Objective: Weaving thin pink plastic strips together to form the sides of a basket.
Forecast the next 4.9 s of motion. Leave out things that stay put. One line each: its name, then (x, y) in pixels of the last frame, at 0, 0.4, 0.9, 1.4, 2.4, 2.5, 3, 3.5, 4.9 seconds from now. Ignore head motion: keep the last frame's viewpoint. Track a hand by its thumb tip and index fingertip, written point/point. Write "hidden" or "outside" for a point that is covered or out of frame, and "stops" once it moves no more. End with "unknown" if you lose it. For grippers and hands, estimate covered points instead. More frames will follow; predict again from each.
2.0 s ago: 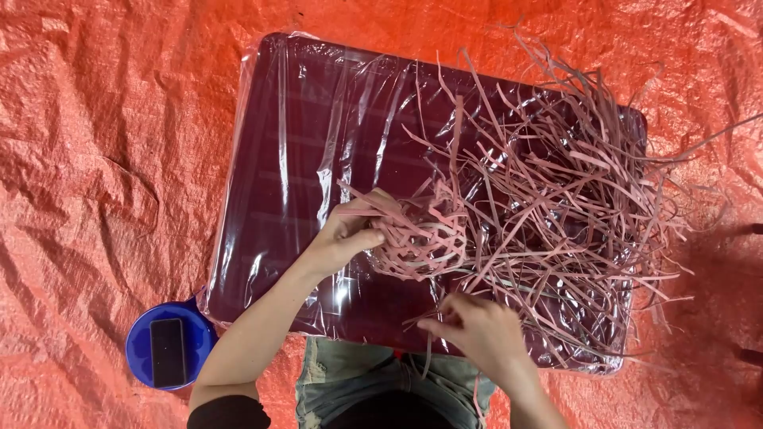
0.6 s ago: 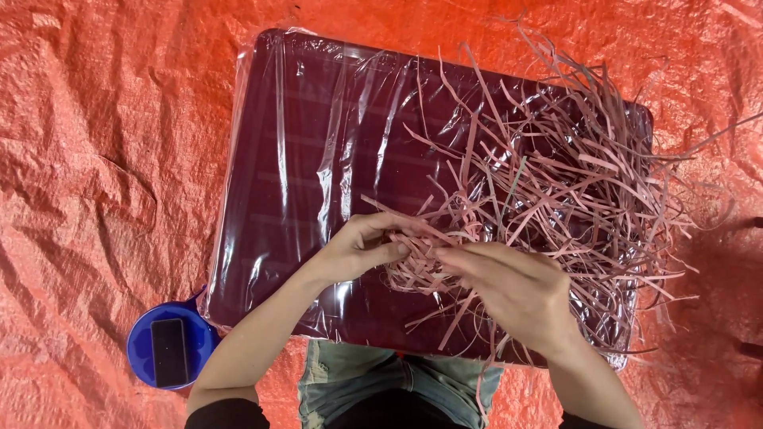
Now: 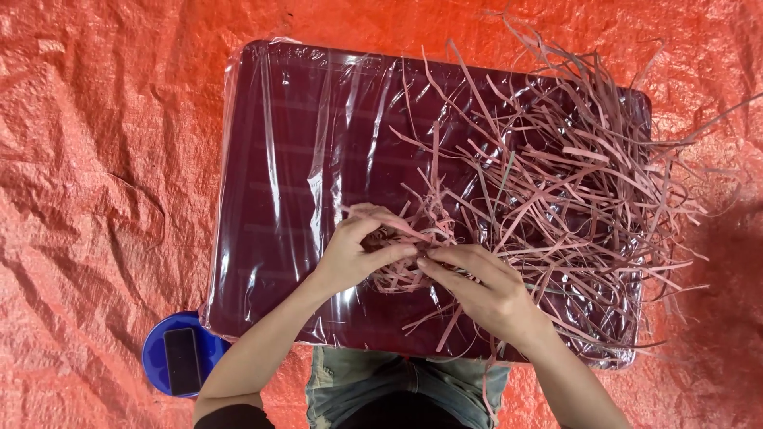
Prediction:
pink woven strip basket: (403, 253) (407, 254) (408, 254) (410, 257) (419, 295) (418, 302) (414, 311) (407, 306) (394, 315)
left hand: (415, 253)/(414, 233) (413, 244)/(423, 239) (414, 271)/(400, 253) (409, 252)/(390, 255) (426, 290)/(412, 298) (414, 292)/(402, 300) (417, 319)/(386, 322) (411, 308)/(383, 315) (373, 301)/(378, 295)
right hand: (446, 269)/(425, 269) (437, 258)/(445, 239) (430, 262)/(434, 234) (430, 257)/(430, 242) (442, 287)/(440, 276) (446, 299)/(441, 284) (431, 319)/(430, 310) (428, 312)/(426, 308) (419, 315)/(419, 310)

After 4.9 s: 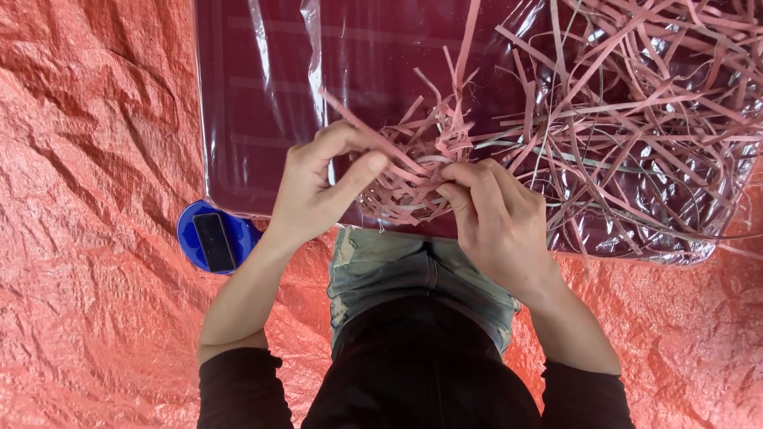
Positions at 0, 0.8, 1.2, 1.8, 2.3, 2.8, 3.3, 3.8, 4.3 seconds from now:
pink woven strip basket: (410, 179) (415, 163) (412, 159) (415, 163) (418, 170) (427, 183) (416, 185) stops
left hand: (382, 158)/(389, 151) (427, 183)/(416, 179) (413, 174)/(411, 176) (405, 183)/(400, 179) (412, 169)/(412, 150) (434, 188)/(436, 173) (425, 181)/(424, 153) (432, 187)/(435, 170) (428, 191)/(420, 178)
right hand: (443, 181)/(444, 174) (439, 185)/(458, 176) (441, 177)/(448, 169) (445, 198)/(443, 170) (462, 153)/(456, 133) (437, 125)/(424, 106) (437, 126)/(440, 80) (453, 131)/(437, 114) (464, 152)/(446, 171)

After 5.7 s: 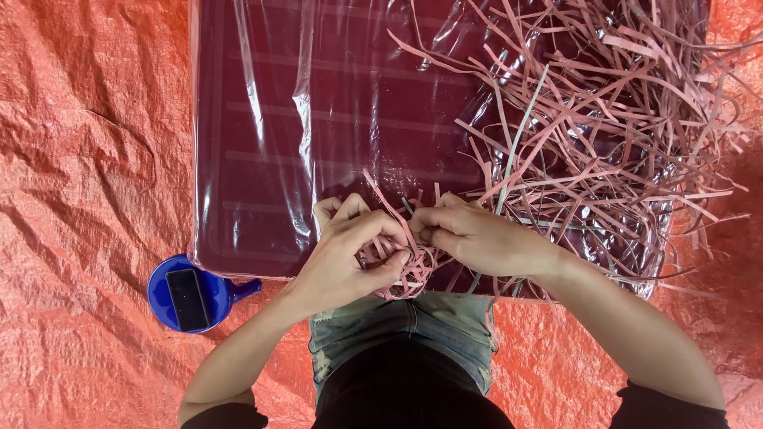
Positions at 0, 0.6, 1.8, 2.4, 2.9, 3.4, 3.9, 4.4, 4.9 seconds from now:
pink woven strip basket: (403, 257) (400, 257) (414, 246) (415, 247) (415, 257) (419, 258) (419, 262) (415, 255) (414, 255)
left hand: (407, 260)/(405, 249) (410, 256)/(408, 244) (425, 248)/(421, 225) (434, 254)/(423, 226) (426, 260)/(433, 215) (430, 256)/(441, 217) (430, 265)/(432, 230) (428, 258)/(424, 226) (418, 249)/(428, 210)
right hand: (437, 233)/(424, 253) (421, 263)/(418, 249) (449, 253)/(439, 244) (450, 230)/(438, 235) (450, 234)/(440, 240) (451, 236)/(446, 246) (445, 248)/(441, 261) (442, 243)/(432, 244) (438, 286)/(437, 228)

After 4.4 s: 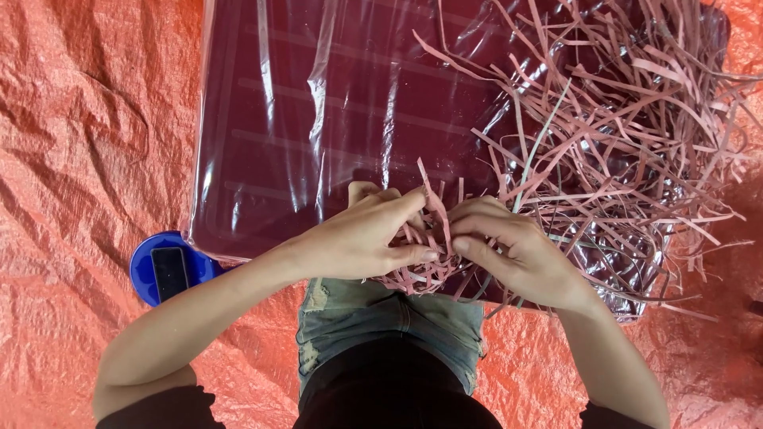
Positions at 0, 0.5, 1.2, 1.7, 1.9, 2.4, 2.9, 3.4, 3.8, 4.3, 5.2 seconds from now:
pink woven strip basket: (424, 256) (422, 256) (419, 277) (428, 222) (435, 212) (434, 210) (439, 210) (436, 208) (433, 210) stops
left hand: (440, 261)/(436, 227) (430, 250)/(442, 211) (441, 271)/(458, 236) (448, 211)/(462, 181) (462, 198)/(479, 163) (456, 202)/(486, 158) (453, 200)/(483, 168) (457, 194)/(481, 161) (449, 194)/(476, 162) (449, 191)/(476, 155) (455, 199)/(483, 159)
right hand: (453, 247)/(442, 247) (441, 289)/(446, 230) (452, 307)/(451, 250) (465, 252)/(477, 181) (471, 239)/(484, 161) (496, 187)/(477, 178) (486, 183)/(467, 186) (490, 175)/(469, 177) (487, 175)/(469, 180) (483, 176)/(468, 180) (478, 185)/(459, 194)

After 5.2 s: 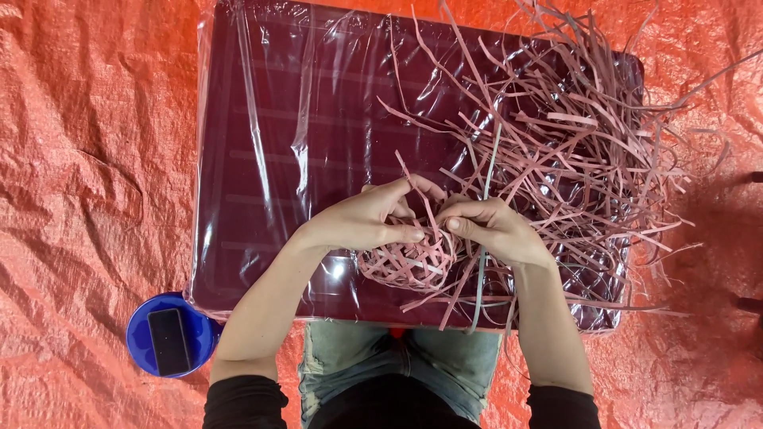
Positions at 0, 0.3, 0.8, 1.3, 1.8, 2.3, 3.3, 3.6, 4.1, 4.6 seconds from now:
pink woven strip basket: (408, 254) (411, 250) (413, 251) (418, 255) (417, 261) (421, 260) (422, 230) (434, 226) (442, 226) (451, 234)
left hand: (426, 239)/(446, 202) (427, 230)/(442, 185) (428, 229)/(445, 198) (429, 232)/(447, 203) (431, 232)/(450, 194) (431, 234)/(447, 203) (431, 214)/(444, 160) (437, 231)/(454, 182) (440, 230)/(455, 189) (444, 236)/(463, 195)
right hand: (447, 223)/(433, 232) (452, 215)/(438, 225) (449, 214)/(432, 220) (453, 214)/(439, 229) (452, 217)/(438, 232) (452, 215)/(440, 227) (429, 258)/(441, 249) (435, 244)/(446, 239) (440, 247)/(453, 254) (440, 270)/(439, 279)

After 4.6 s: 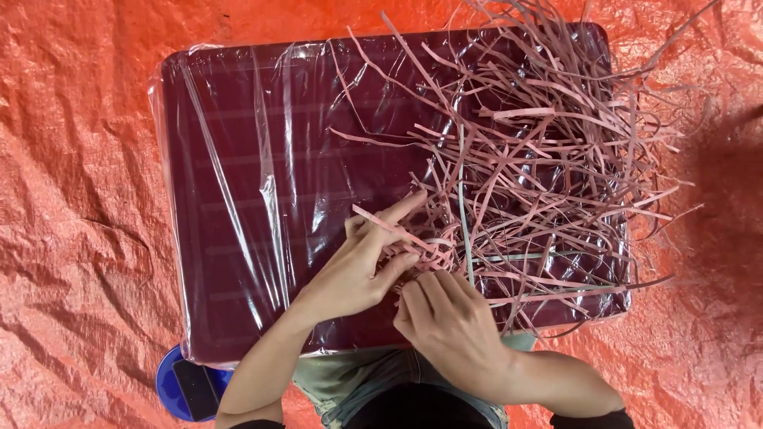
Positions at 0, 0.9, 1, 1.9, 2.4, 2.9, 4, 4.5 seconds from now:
pink woven strip basket: (420, 257) (417, 291) (420, 285) (421, 284) (416, 280) (420, 279) stops
left hand: (413, 261)/(423, 216) (402, 271)/(426, 234) (410, 275)/(432, 240) (417, 279)/(442, 278) (412, 272)/(422, 273) (416, 271)/(431, 273) (412, 257)/(432, 251) (411, 257)/(433, 250)
right hand: (415, 295)/(415, 305) (469, 279)/(444, 271) (468, 281)/(443, 270) (454, 279)/(448, 276) (447, 261)/(441, 258) (447, 267)/(437, 268) (464, 259)/(441, 256) (471, 257)/(448, 252)

